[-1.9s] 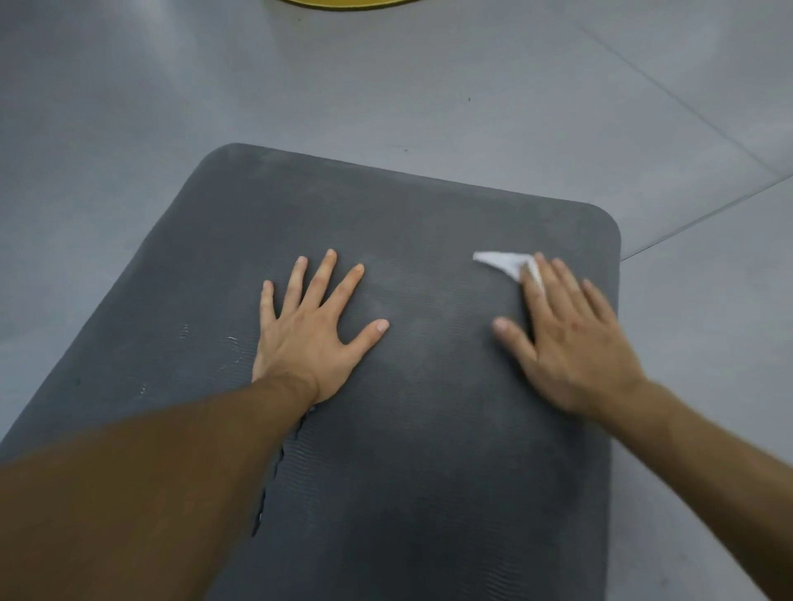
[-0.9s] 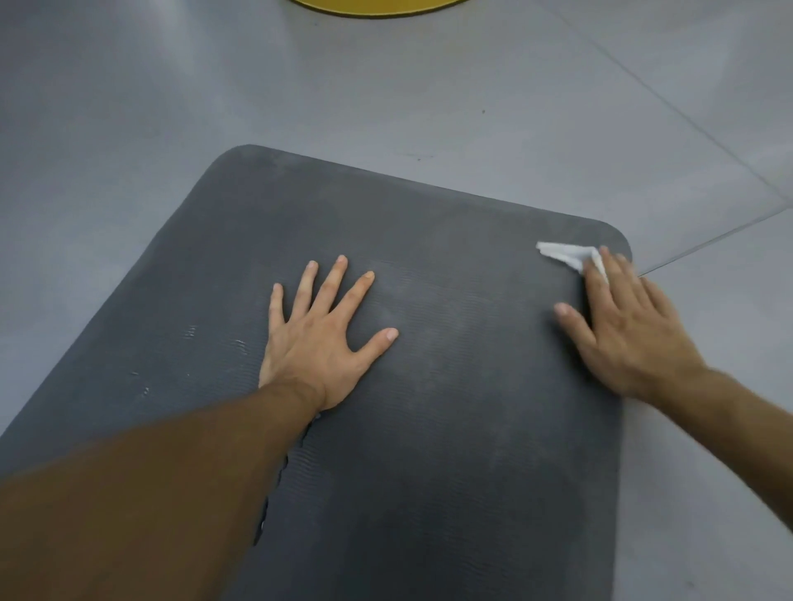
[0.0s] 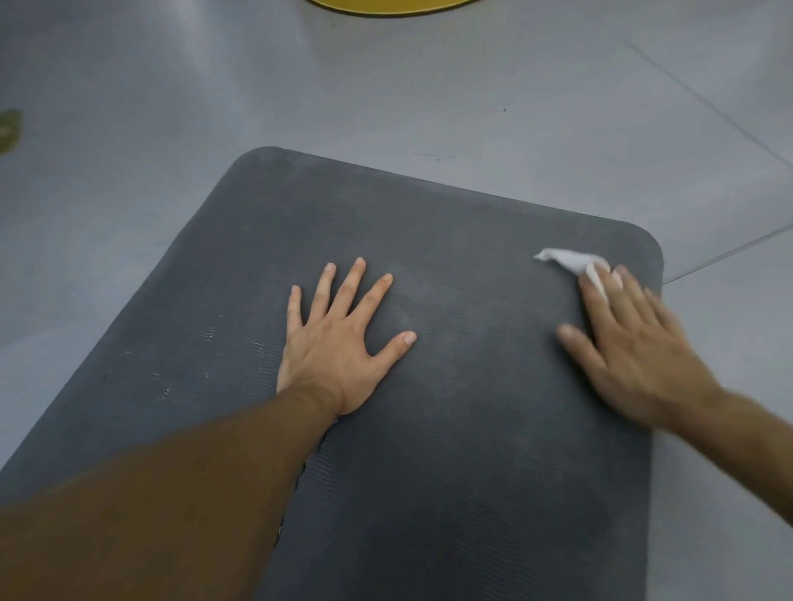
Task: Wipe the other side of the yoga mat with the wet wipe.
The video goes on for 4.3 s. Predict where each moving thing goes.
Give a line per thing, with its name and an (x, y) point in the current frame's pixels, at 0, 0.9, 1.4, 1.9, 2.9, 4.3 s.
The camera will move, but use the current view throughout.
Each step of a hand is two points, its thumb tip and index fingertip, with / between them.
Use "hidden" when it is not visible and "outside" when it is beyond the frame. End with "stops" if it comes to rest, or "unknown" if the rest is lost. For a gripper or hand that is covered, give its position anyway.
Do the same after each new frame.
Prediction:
white wet wipe: (582, 264) (476, 409) (512, 225) (440, 440) (487, 393) (628, 257)
right hand: (565, 326)/(589, 273) (506, 516)/(494, 419) (488, 277)/(507, 232) (492, 545)/(459, 445) (518, 494)/(503, 407) (601, 314)/(629, 268)

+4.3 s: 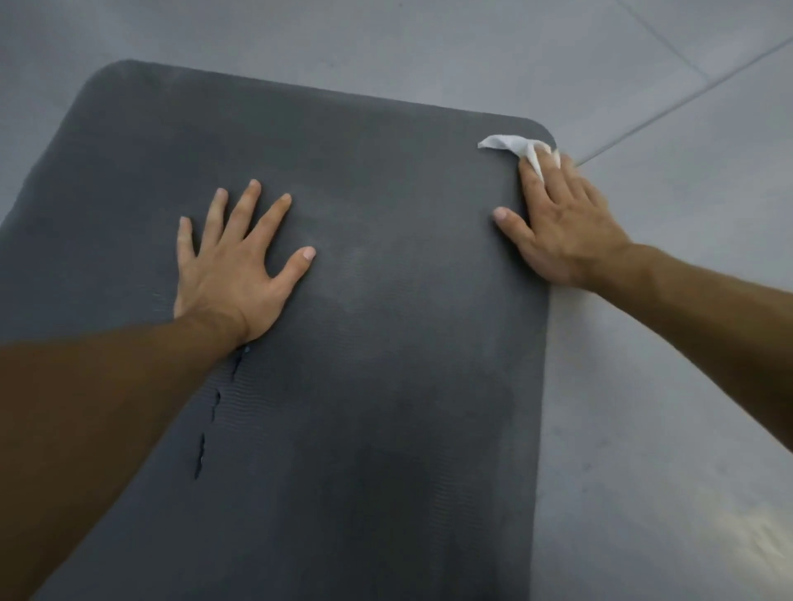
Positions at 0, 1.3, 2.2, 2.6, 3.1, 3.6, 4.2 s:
white wet wipe: (523, 149) (356, 380) (330, 425) (444, 194) (406, 389) (366, 182) (310, 293)
left hand: (306, 244)/(280, 193) (305, 241)/(279, 188) (304, 241)/(281, 189) (303, 241)/(279, 189) (304, 242)/(279, 190) (292, 237)/(269, 186) (258, 220)/(244, 178)
right hand: (499, 209)/(528, 163) (392, 486)/(370, 398) (385, 520)/(352, 440) (456, 263)/(450, 203) (450, 517)/(416, 422) (385, 253)/(377, 189) (323, 396)/(297, 321)

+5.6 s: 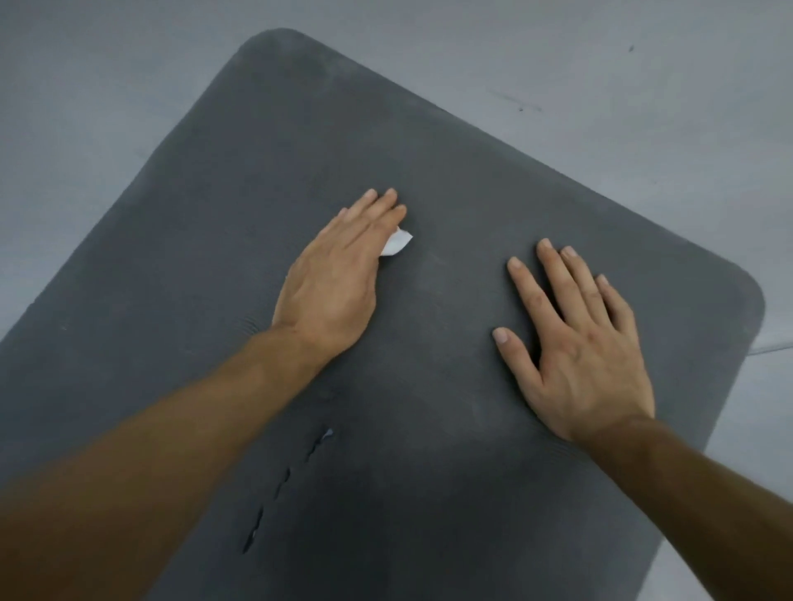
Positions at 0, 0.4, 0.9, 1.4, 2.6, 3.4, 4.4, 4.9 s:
white wet wipe: (393, 243) (453, 346) (430, 241) (374, 203) (381, 131) (356, 75) (405, 283) (322, 196)
left hand: (354, 252)/(390, 206) (428, 347)/(479, 316) (416, 255)/(446, 214) (355, 218)/(387, 187) (372, 138)/(387, 99) (344, 86)/(337, 58) (377, 308)/(411, 270) (309, 220)/(316, 172)

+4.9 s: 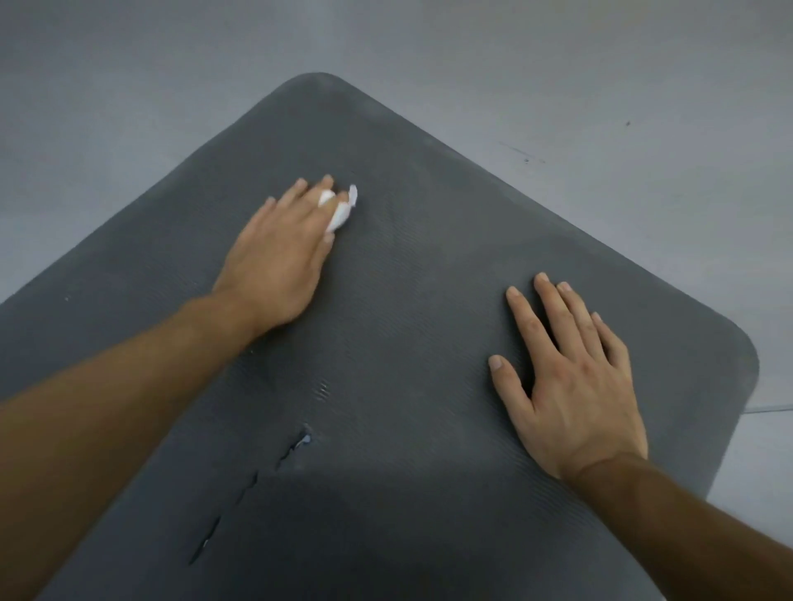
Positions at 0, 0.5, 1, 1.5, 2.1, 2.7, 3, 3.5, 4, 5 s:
white wet wipe: (338, 211) (410, 378) (216, 248) (362, 393) (161, 227) (300, 404) (163, 254) (314, 444) (122, 302) (114, 333)
left hand: (323, 230)/(336, 190) (376, 402)/(424, 362) (204, 270)/(225, 241) (336, 420)/(369, 369) (148, 248)/(151, 218) (306, 475)/(312, 394) (153, 269)/(146, 235) (312, 560)/(328, 470) (124, 328)/(104, 282) (105, 357)/(85, 297)
right hand: (501, 351)/(519, 288) (500, 353)/(519, 288) (498, 352)/(517, 290) (472, 344)/(503, 286) (402, 327)/(427, 272) (398, 327)/(426, 270) (391, 327)/(428, 270) stops

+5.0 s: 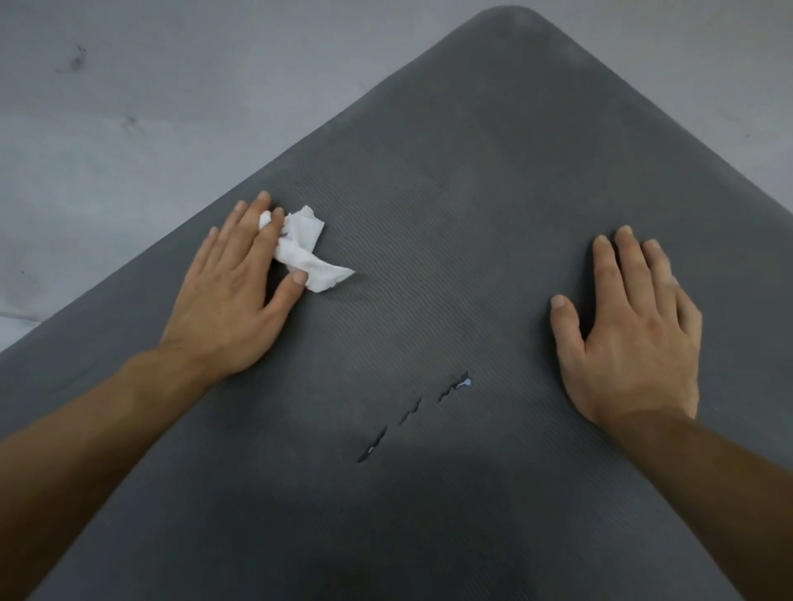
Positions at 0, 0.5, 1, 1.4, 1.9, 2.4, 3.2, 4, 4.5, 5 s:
white wet wipe: (301, 248) (513, 258) (411, 235) (433, 272) (456, 346) (455, 346) outside outside outside outside
left hand: (298, 268)/(278, 210) (501, 305)/(515, 248) (403, 257)/(390, 207) (418, 303)/(411, 250) (475, 421)/(428, 345) (477, 422)/(432, 339) outside outside outside outside
right hand: (567, 293)/(614, 238) (579, 293)/(618, 240) (575, 298)/(615, 241) (572, 299)/(610, 240) (572, 299)/(614, 242) (556, 300)/(586, 241) outside/(377, 485) outside outside outside

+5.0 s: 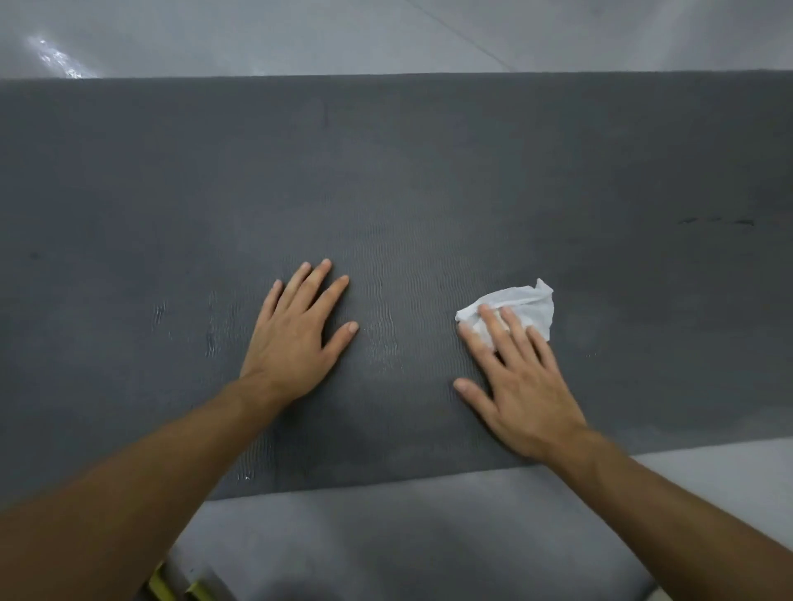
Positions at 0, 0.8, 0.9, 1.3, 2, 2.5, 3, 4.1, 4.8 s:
white wet wipe: (511, 312) (470, 319) (496, 274) (395, 355) (450, 408) (555, 305) (583, 347) (262, 389) (230, 335)
left hand: (350, 320)/(340, 276) (349, 321)/(339, 274) (349, 321)/(339, 273) (348, 321)/(337, 274) (351, 320)/(340, 274) (350, 320)/(341, 277) (350, 321)/(340, 277) (199, 377)/(186, 326) (168, 373)/(156, 326)
right hand: (458, 378)/(465, 322) (440, 386)/(454, 327) (461, 321)/(484, 274) (371, 438)/(373, 365) (438, 510)/(428, 422) (533, 358)/(554, 308) (572, 397)/(581, 341) (275, 476)/(253, 400) (243, 410)/(232, 340)

